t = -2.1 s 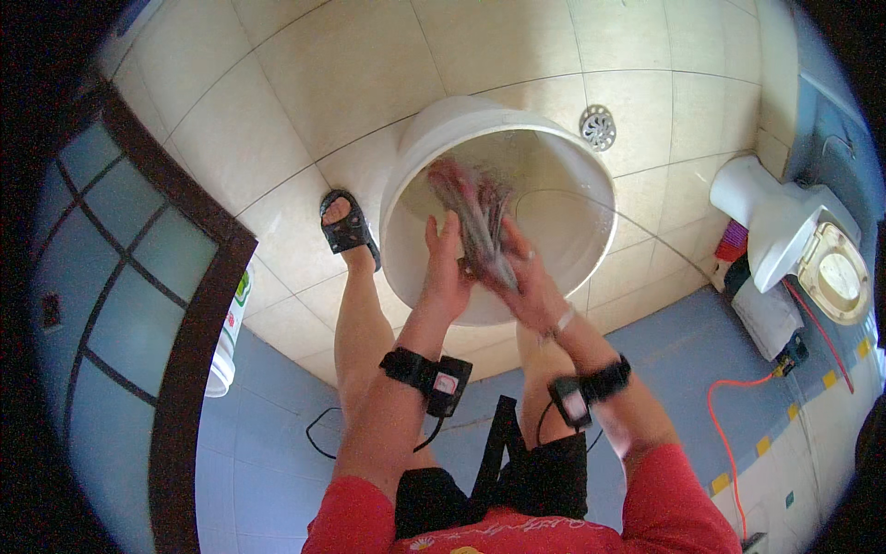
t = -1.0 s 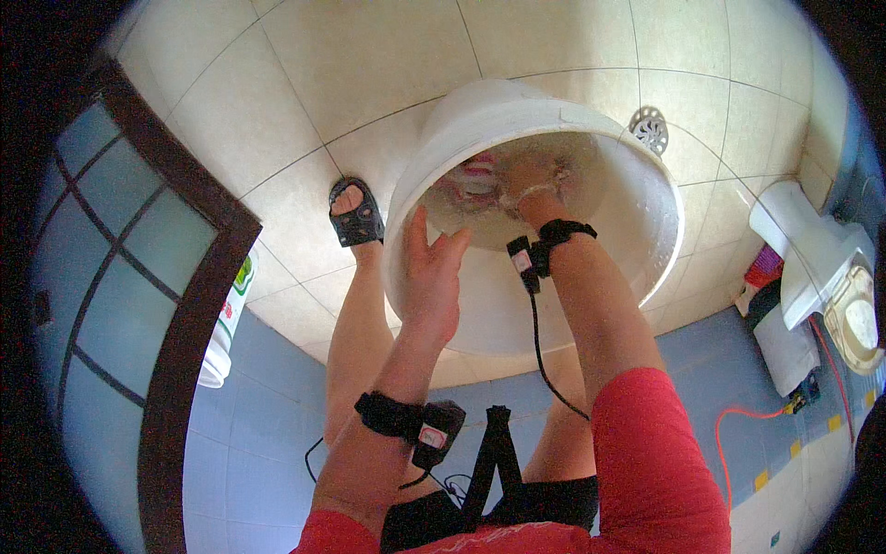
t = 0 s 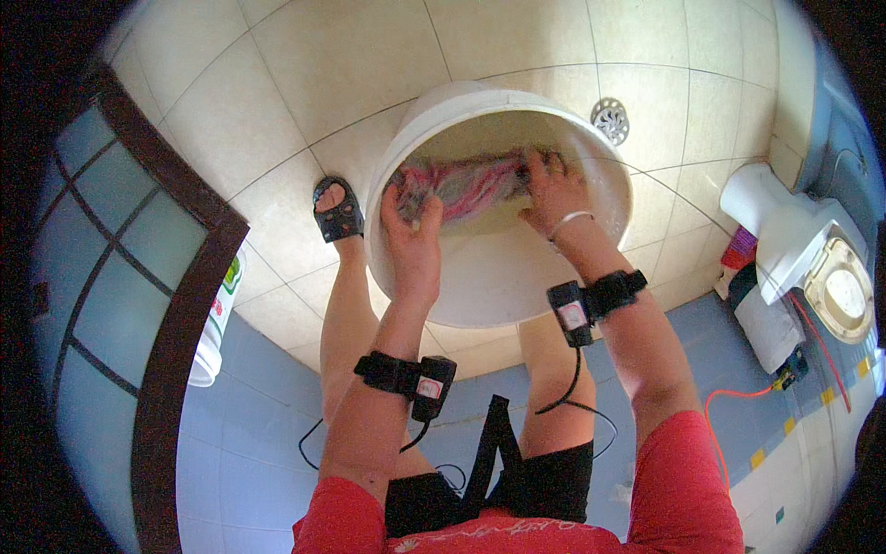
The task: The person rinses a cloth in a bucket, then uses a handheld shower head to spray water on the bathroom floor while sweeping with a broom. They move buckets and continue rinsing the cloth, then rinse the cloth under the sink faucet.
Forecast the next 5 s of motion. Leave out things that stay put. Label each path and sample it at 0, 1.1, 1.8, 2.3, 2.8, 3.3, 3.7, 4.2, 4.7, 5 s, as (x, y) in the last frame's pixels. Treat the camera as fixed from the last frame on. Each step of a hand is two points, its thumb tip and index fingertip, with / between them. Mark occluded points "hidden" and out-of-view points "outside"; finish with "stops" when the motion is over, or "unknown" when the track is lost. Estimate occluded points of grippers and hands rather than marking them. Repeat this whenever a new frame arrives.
grey and pink cloth: (464, 187) (511, 325) (516, 328) (507, 315) (531, 429) (496, 317) (475, 249) (318, 309) (342, 245) (355, 257)
large white plastic bucket: (496, 211) (496, 211) (496, 211) (496, 211) (496, 211) (496, 211) (496, 211) (482, 202) (477, 204) (496, 219)
left hand: (432, 204)/(401, 190) (509, 358)/(538, 333) (531, 400)/(510, 356) (525, 366)/(495, 321) (472, 470)/(557, 480) (529, 381)/(499, 331) (497, 317)/(454, 292) (320, 369)/(320, 342) (312, 256)/(339, 250) (320, 283)/(354, 263)
right hand: (516, 204)/(531, 156) (602, 311)/(572, 297) (504, 302)/(497, 259) (525, 260)/(509, 235) (611, 320)/(540, 270) (481, 332)/(488, 305) (467, 264)/(477, 238) (454, 307)/(448, 283) (443, 300)/(442, 278) (456, 329)/(457, 319)

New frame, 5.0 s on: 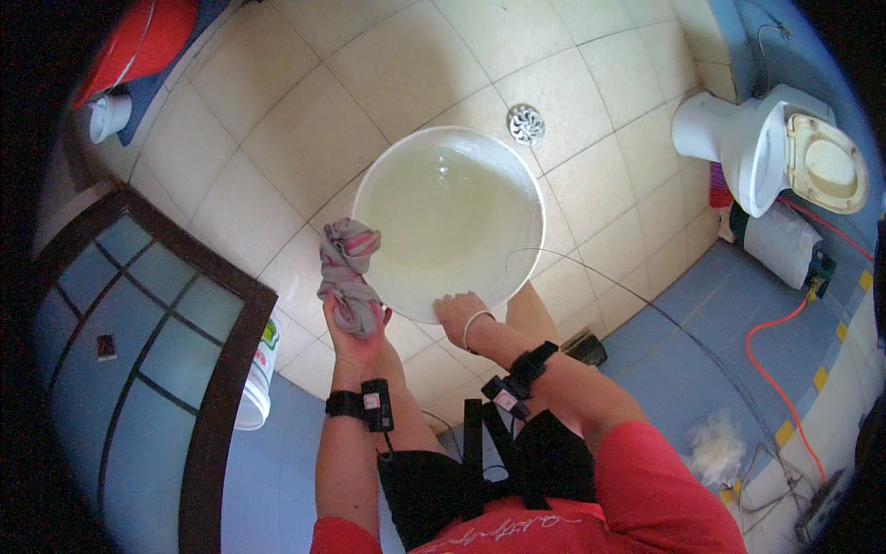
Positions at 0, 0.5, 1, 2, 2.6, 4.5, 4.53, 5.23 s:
grey and pink cloth: (350, 274) (369, 262) (390, 275) (355, 327) (394, 329) (607, 102) (610, 103) (616, 80)
large white plastic bucket: (448, 224) (454, 255) (461, 274) (460, 268) (562, 228) (619, 270) (621, 269) (631, 281)
left hand: (328, 294)/(352, 281) (354, 290)/(377, 276) (377, 304)/(387, 294) (345, 349)/(363, 339) (383, 360)/(395, 346) (638, 109)/(582, 114) (642, 108)/(586, 113) (642, 76)/(604, 82)
right hand: (447, 320)/(447, 313) (461, 297)/(465, 298) (464, 311)/(463, 312) (468, 325)/(464, 322) (553, 316)/(546, 311) (616, 276)/(612, 263) (617, 279)/(616, 263) (627, 251)/(643, 250)

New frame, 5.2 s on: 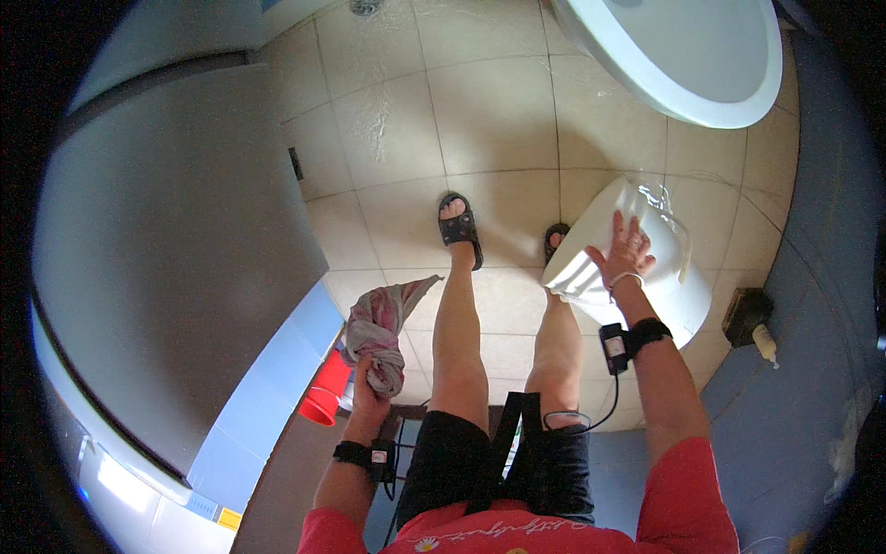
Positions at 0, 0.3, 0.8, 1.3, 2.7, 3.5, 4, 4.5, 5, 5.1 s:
grey and pink cloth: (379, 332) (379, 329) (380, 340) (381, 343) (370, 380) (346, 326) (239, 189) (205, 163) (240, 146) (247, 146)
large white plastic bucket: (630, 263) (628, 256) (626, 262) (628, 259) (371, 236) (300, 139) (287, 150) stops
white tap handle with red cap: hidden hidden hidden hidden hidden hidden (140, 158) (140, 158) (226, 154) (240, 158)
left hand: (366, 359)/(379, 351) (364, 356)/(376, 348) (365, 362)/(378, 355) (370, 365)/(383, 357) (373, 404)/(385, 394) (343, 345)/(358, 340) (241, 207)/(258, 199) (197, 169)/(207, 168) (215, 141)/(229, 137) (223, 136)/(235, 136)
right hand: (591, 253)/(620, 214) (573, 226)/(601, 190) (591, 237)/(621, 203) (621, 266)/(640, 227) (435, 217)/(433, 188) (330, 135)/(348, 117) (228, 188)/(240, 171) (154, 160)/(155, 147) (163, 156)/(158, 157) (165, 158)/(159, 160)

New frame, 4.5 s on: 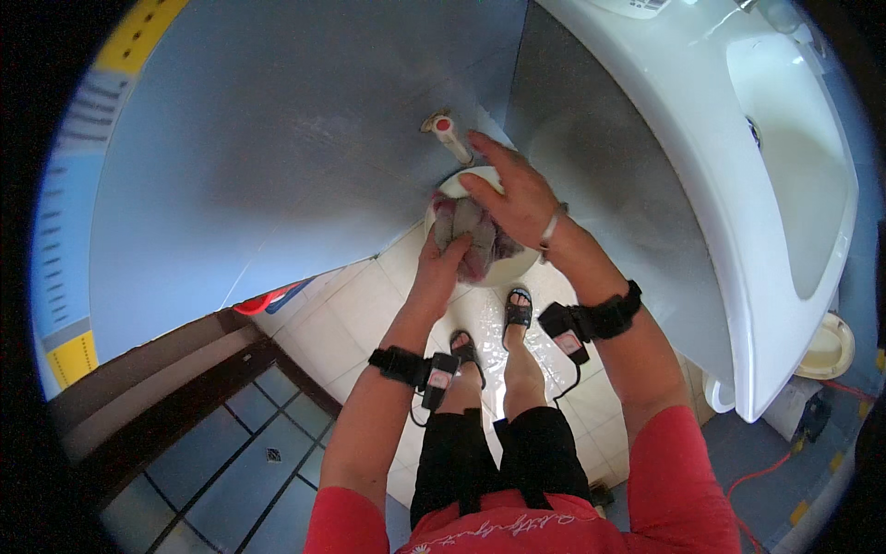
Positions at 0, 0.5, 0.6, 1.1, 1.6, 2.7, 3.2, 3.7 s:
grey and pink cloth: (468, 233) (484, 224) (483, 225) (506, 186) (521, 202) (468, 215) (440, 214) (423, 243)
white tap handle with red cap: (444, 127) (447, 168) (444, 175) (436, 196) stops
left hand: (463, 239)/(453, 219) (473, 179)/(476, 175) (480, 180)/(476, 176) (499, 201)/(492, 184) (474, 213)/(485, 218) (421, 199)/(433, 199) (402, 206)/(415, 212) (416, 225)/(441, 219)
right hand: (463, 185)/(468, 143) (460, 171)/(446, 142) (459, 177)/(443, 148) (512, 224)/(513, 198) (497, 217)/(494, 209) (474, 221)/(466, 201) (436, 208)/(435, 200) (404, 271)/(413, 267)

